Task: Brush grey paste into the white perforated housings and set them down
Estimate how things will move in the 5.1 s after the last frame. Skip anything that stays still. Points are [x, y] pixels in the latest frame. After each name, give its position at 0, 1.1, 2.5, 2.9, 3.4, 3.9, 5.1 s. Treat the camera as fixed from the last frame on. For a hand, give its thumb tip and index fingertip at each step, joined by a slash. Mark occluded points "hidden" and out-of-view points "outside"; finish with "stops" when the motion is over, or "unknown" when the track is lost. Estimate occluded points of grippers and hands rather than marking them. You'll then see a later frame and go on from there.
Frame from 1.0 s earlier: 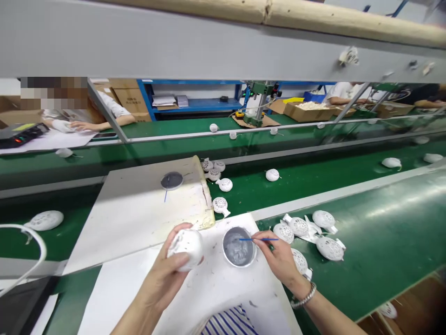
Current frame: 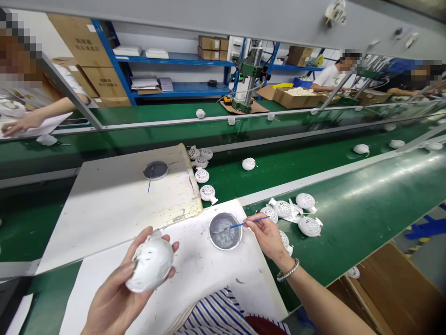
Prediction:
blue paintbrush: [245, 223] [241, 225] [256, 227] [236, 226] [246, 221] [249, 222] [248, 224]
white perforated housing: [150, 264] [195, 257] [21, 222] hidden hidden hidden hidden
white perforated housing: [207, 193] [207, 193] [207, 193] [215, 187] [200, 194] [186, 224] [201, 240]
left hand: [144, 253]/[152, 232] [195, 231]/[204, 230] unknown
right hand: [248, 221]/[249, 220] [248, 220]/[248, 220] [256, 228]/[254, 227] [236, 226]/[232, 227] [244, 221]/[243, 223] [256, 218]/[257, 220] [253, 221]/[254, 221]

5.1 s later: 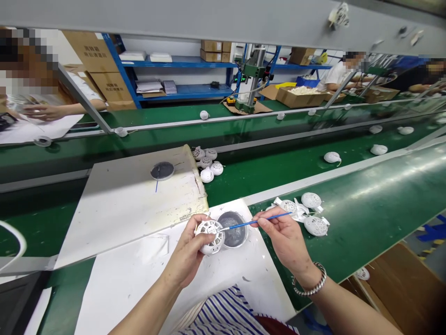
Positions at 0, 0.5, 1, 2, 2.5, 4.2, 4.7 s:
blue paintbrush: [255, 221] [289, 212] [265, 222] [241, 222] [254, 222] [245, 223] [274, 221]
white perforated housing: [210, 236] [196, 230] [51, 212] hidden hidden hidden hidden
white perforated housing: [207, 175] [207, 175] [207, 175] [209, 187] [191, 218] [198, 239] [125, 222]
left hand: [214, 236]/[209, 222] [196, 223]/[191, 217] [160, 187]/[154, 182] [213, 179]/[212, 180] [188, 207]/[183, 197] [205, 237]/[203, 214] unknown
right hand: [260, 218]/[261, 219] [296, 211]/[298, 211] [264, 222]/[262, 223] [240, 221]/[238, 224] [254, 220]/[254, 222] [253, 219]/[254, 219] [280, 221]/[281, 219]

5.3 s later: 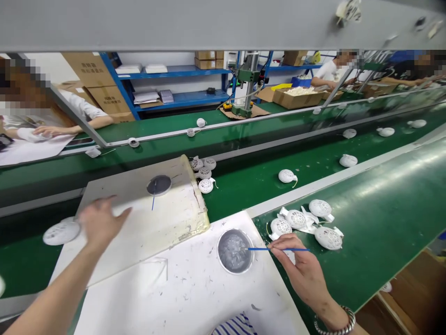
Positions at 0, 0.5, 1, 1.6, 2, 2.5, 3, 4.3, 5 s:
blue paintbrush: [275, 249] [260, 243] [246, 250] [268, 245] [260, 234] [261, 260] [325, 263] [254, 289] [272, 254]
white perforated housing: [206, 185] [211, 181] [185, 240] [179, 267] [200, 269] [210, 273] [207, 287] [214, 296] [131, 235]
left hand: [136, 206]/[126, 199] [219, 183]/[216, 176] [187, 242]/[182, 220] [175, 244]/[180, 243] [197, 242]/[202, 242] [207, 242]/[214, 245] [199, 245]/[218, 256] [222, 287]/[219, 256] [136, 233]/[131, 224]
right hand: [274, 250]/[274, 251] [261, 244]/[259, 244] [245, 249]/[244, 251] [267, 244]/[268, 243] [273, 230]/[272, 232] [269, 259]/[269, 262] [320, 262]/[319, 269] [235, 301]/[227, 289] [270, 257]/[252, 249]

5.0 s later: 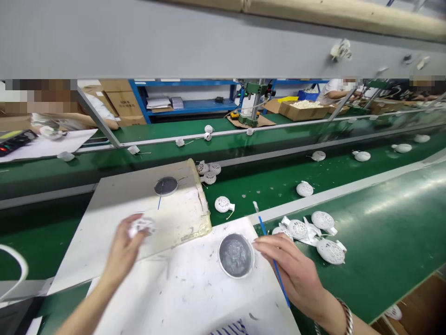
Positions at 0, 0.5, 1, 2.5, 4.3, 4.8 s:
blue paintbrush: [272, 255] [275, 246] [278, 240] [261, 240] [291, 243] [278, 243]
white perforated housing: [142, 228] [56, 216] hidden hidden hidden hidden
white perforated housing: [210, 178] [210, 178] [207, 184] [192, 259] [138, 226] [66, 190]
left hand: [146, 228]/[140, 219] [201, 176]/[195, 173] [214, 184]/[207, 174] [188, 241]/[195, 238] [148, 222]/[142, 217] [201, 158]/[201, 157]

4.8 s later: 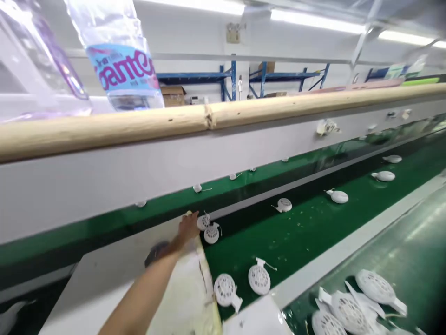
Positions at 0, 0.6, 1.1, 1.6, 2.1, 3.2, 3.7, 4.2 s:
white perforated housing: [203, 222] [184, 257] outside outside outside outside outside hidden
left hand: [200, 218]/[199, 215] [196, 271]/[188, 246] outside outside outside outside [173, 263]/[170, 252] [219, 238]/[212, 225]

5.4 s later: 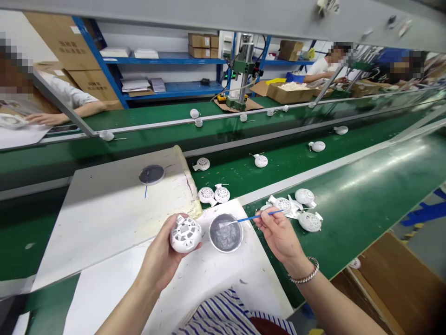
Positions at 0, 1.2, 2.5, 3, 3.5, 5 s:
blue paintbrush: [252, 218] [275, 238] [245, 235] [274, 224] [270, 220] [252, 222]
white perforated housing: [185, 235] [207, 280] [156, 234] [20, 206] hidden hidden
white perforated housing: [203, 164] [203, 164] [203, 164] [203, 164] [201, 158] [174, 258]
left hand: [179, 217]/[186, 216] [202, 236]/[221, 252] [158, 231]/[155, 218] [161, 172]/[150, 169] [205, 158]/[201, 156] [173, 234]/[178, 235]
right hand: [263, 213]/[264, 214] [266, 250]/[251, 256] [250, 248]/[230, 240] [272, 227]/[261, 217] [267, 223]/[263, 221] [258, 218]/[258, 218]

